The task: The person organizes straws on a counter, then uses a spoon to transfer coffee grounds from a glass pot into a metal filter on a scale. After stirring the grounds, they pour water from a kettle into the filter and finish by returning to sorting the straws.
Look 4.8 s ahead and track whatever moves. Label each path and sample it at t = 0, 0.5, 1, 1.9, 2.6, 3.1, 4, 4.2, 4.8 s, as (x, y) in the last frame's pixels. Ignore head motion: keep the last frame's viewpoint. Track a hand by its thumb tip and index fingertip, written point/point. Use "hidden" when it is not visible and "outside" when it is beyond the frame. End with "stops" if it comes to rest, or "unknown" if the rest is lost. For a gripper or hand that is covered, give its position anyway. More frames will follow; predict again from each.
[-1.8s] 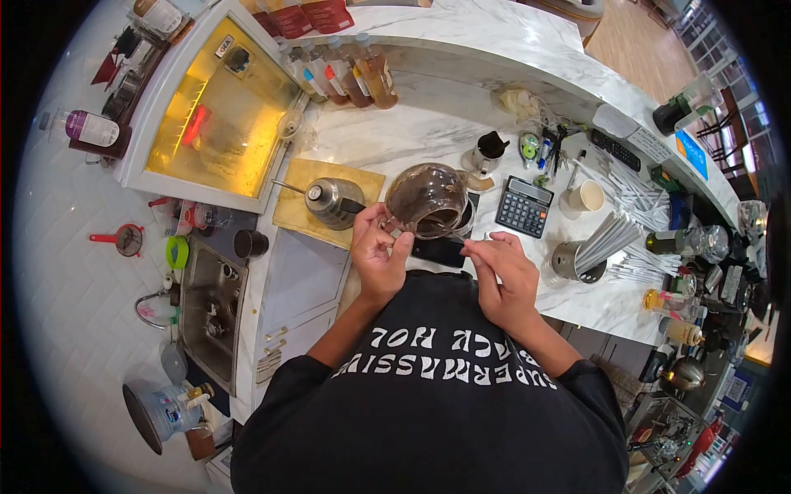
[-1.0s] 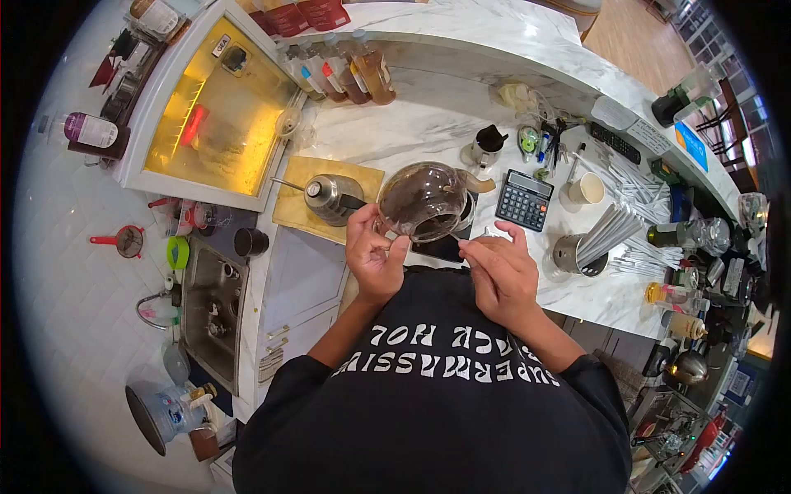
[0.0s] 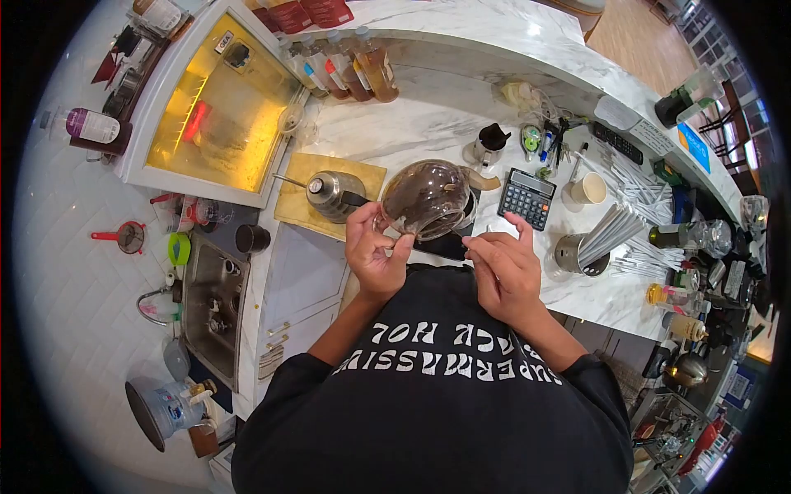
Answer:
glass pot of coffee grounds: (425, 198) (432, 197) (416, 188) (392, 183) (417, 198) (413, 199) (417, 213) (414, 213) (389, 200)
long metal spoon: (455, 236) (454, 224) (464, 208) (486, 199) (445, 231) (442, 228) (442, 236) (450, 226) (486, 205)
left hand: (408, 232)/(391, 242) (418, 226)/(402, 238) (404, 216)/(392, 230) (380, 215)/(372, 230) (400, 234)/(387, 244) (400, 234)/(387, 246) (405, 245)/(391, 257) (403, 244)/(390, 258) (377, 228)/(371, 245)
right hand: (473, 252)/(467, 237) (481, 216)/(466, 214) (502, 211)/(488, 207) (512, 220)/(506, 207) (467, 251)/(457, 236) (465, 251)/(454, 236) (471, 232)/(455, 230) (478, 223)/(462, 220) (520, 213)/(507, 205)

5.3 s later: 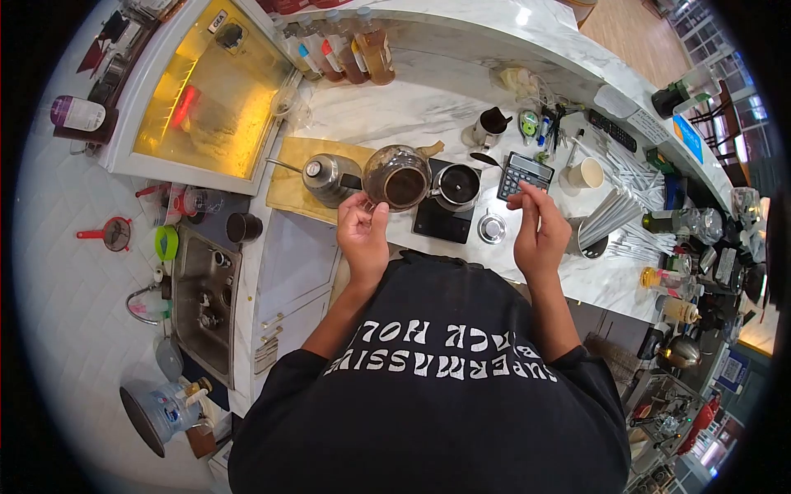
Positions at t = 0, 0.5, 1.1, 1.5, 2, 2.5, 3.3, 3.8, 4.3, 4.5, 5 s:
long metal spoon: (504, 170) (483, 181) (464, 193) (467, 195) (474, 192) (448, 197) (430, 200) (423, 197) (421, 196) (415, 195) (435, 189)
left hand: (382, 203)/(375, 220) (385, 183)/(372, 202) (376, 186)/(363, 204) (372, 190)/(360, 206) (376, 190)/(364, 207) (390, 191)/(376, 203) (396, 190)/(381, 200) stops
right hand: (525, 195)/(520, 181) (510, 201)/(502, 186) (482, 207)/(477, 196) (484, 208)/(479, 196) (491, 210)/(491, 197) (454, 220)/(454, 204) (432, 229)/(432, 208) (431, 222)/(428, 205) (431, 224)/(426, 206) (418, 220)/(418, 208) (438, 206)/(436, 193)

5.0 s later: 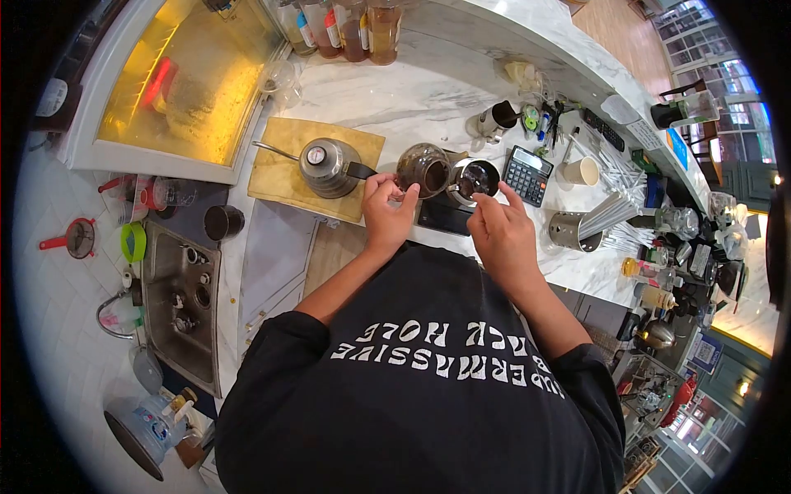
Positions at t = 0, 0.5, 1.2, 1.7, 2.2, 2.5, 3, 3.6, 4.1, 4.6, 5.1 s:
glass pot of coffee grounds: (424, 169) (401, 177) (451, 173) (452, 185) (453, 179) (456, 175) (457, 175) (450, 154) (439, 145) stops
long metal spoon: (473, 189) (504, 188) (471, 210) (468, 215) (467, 214) (469, 213) (465, 216) (480, 196) (491, 192) (491, 200) (490, 198)
left hand: (415, 185)/(399, 196) (391, 192)/(378, 205) (425, 199)/(405, 208) (425, 215)/(405, 219) (428, 208)/(407, 214) (431, 205)/(409, 210) (434, 202)/(413, 209) (432, 180)/(414, 190) (422, 165)/(405, 179) stops
right hand: (475, 207)/(475, 193) (526, 205)/(523, 192) (504, 243)/(505, 224) (504, 245)/(498, 227) (501, 247)/(498, 226) (501, 245)/(498, 224) (494, 230)/(486, 215) (525, 211)/(512, 202) (520, 211)/(518, 198) stops

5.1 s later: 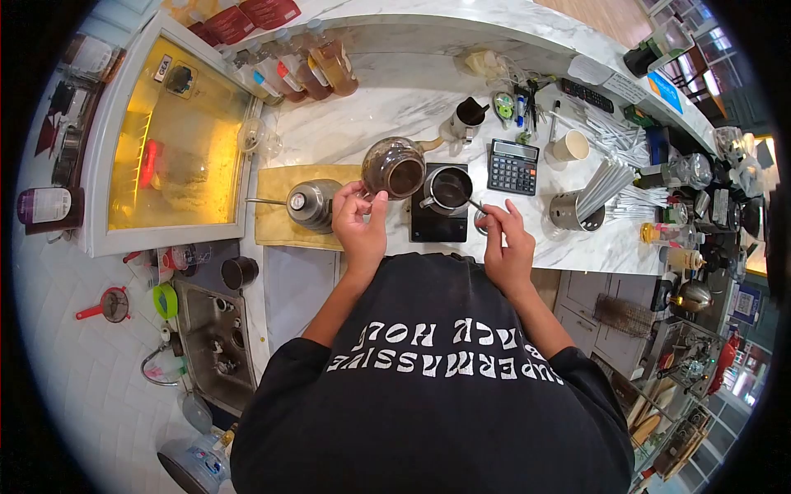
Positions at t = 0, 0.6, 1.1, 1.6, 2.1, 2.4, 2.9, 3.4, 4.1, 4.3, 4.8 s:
glass pot of coffee grounds: (394, 168) (395, 168) (396, 169) (394, 168) (401, 150) (419, 142) (411, 113) (412, 122) stops
long metal spoon: (471, 201) (474, 198) (469, 204) (473, 193) (479, 167) (450, 157) (419, 105) stops
small thin stirring spoon: hidden hidden hidden hidden hidden hidden (483, 107) (483, 107) (478, 103) (489, 102) (465, 181)
left hand: (383, 192)/(372, 209) (384, 191)/(373, 208) (384, 191)/(372, 208) (380, 189)/(370, 207) (384, 171)/(370, 193) (399, 162)/(387, 184) (392, 123)/(391, 138) (398, 127)/(398, 139) (404, 142)/(399, 149) (401, 137)/(391, 137) (417, 192)/(414, 185)
right hand: (491, 216)/(487, 203) (490, 216)/(485, 203) (487, 217)/(482, 202) (489, 212)/(483, 199) (517, 182)/(507, 172) (458, 160)/(460, 135) (508, 184)/(512, 164) (498, 145)/(504, 131) (484, 115)/(481, 107) (494, 118)/(491, 108) (481, 197)/(479, 189)

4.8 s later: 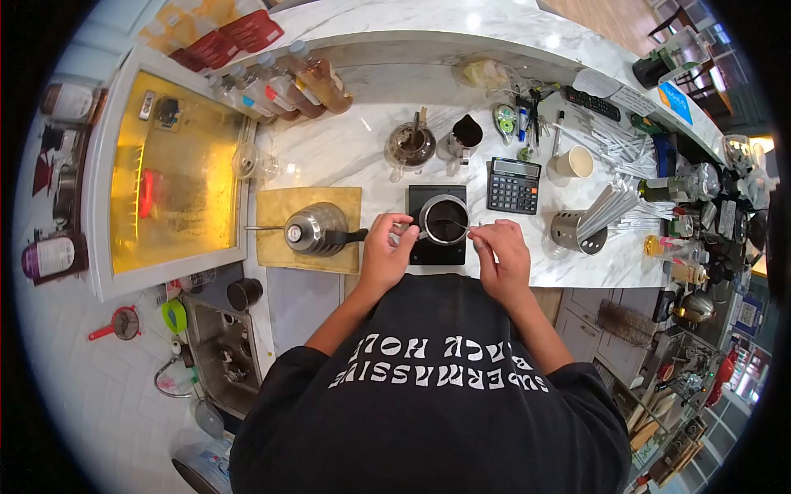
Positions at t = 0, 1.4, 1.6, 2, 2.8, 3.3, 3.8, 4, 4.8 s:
small thin stirring spoon: (457, 225) (458, 234) (454, 239) (451, 241) (455, 235) (462, 228) (454, 238) (459, 231) (462, 230)
left hand: (412, 225)/(408, 217) (420, 240)/(414, 231) stops
right hand: (474, 237)/(472, 229) (480, 240)/(474, 230) (475, 249)/(468, 238) (469, 253)/(461, 244) (473, 248)/(464, 237) (481, 246)/(474, 235) (475, 252)/(467, 243) (477, 242)/(469, 232) (482, 246)/(471, 231)

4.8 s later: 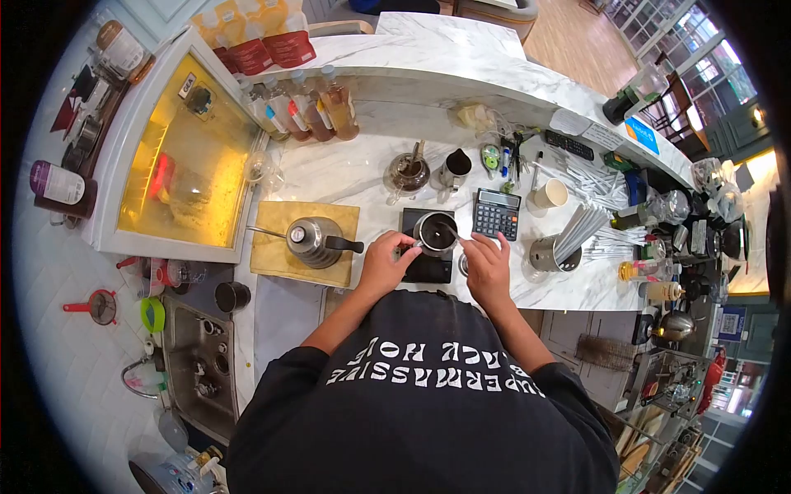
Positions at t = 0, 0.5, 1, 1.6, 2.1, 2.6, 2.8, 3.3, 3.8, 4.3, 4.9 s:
right hand: (470, 254)/(461, 238) (475, 249)/(469, 239) (470, 257)/(462, 245) (475, 247)/(467, 235) (477, 258)/(468, 242) (472, 251)/(464, 238) (474, 255)/(468, 242) (469, 253)/(463, 239) (474, 245)/(468, 232) (477, 240)/(469, 230) (479, 233)/(468, 225)

